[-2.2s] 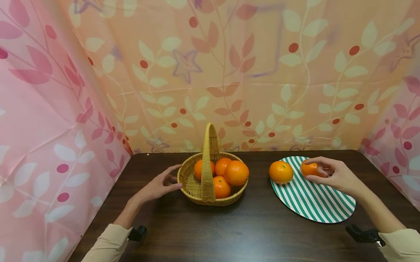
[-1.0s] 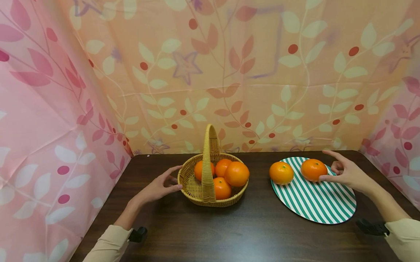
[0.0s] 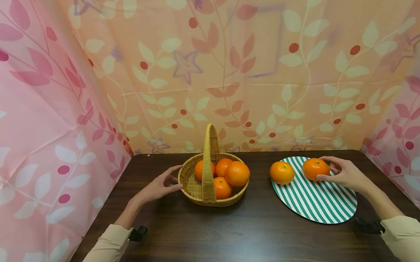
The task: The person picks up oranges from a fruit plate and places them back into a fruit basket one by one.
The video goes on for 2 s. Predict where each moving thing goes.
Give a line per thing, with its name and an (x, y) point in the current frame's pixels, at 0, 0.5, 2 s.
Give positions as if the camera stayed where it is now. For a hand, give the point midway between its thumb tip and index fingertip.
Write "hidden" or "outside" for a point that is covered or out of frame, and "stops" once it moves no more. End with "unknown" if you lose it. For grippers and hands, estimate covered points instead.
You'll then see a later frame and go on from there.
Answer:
deep orange tangerine: (316, 170) (310, 159) (241, 146)
right hand: (319, 169) (313, 159) (243, 143)

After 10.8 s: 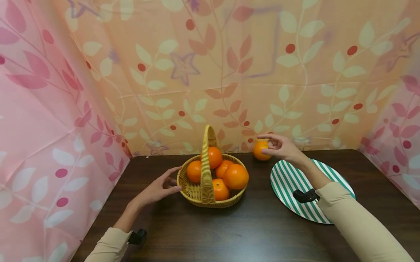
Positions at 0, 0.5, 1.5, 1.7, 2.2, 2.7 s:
yellowish orange: (262, 150) (262, 150) (270, 151) (270, 151) (259, 145) (235, 149)
right hand: (260, 145) (289, 157) (270, 151) (270, 150) (259, 144) (235, 148)

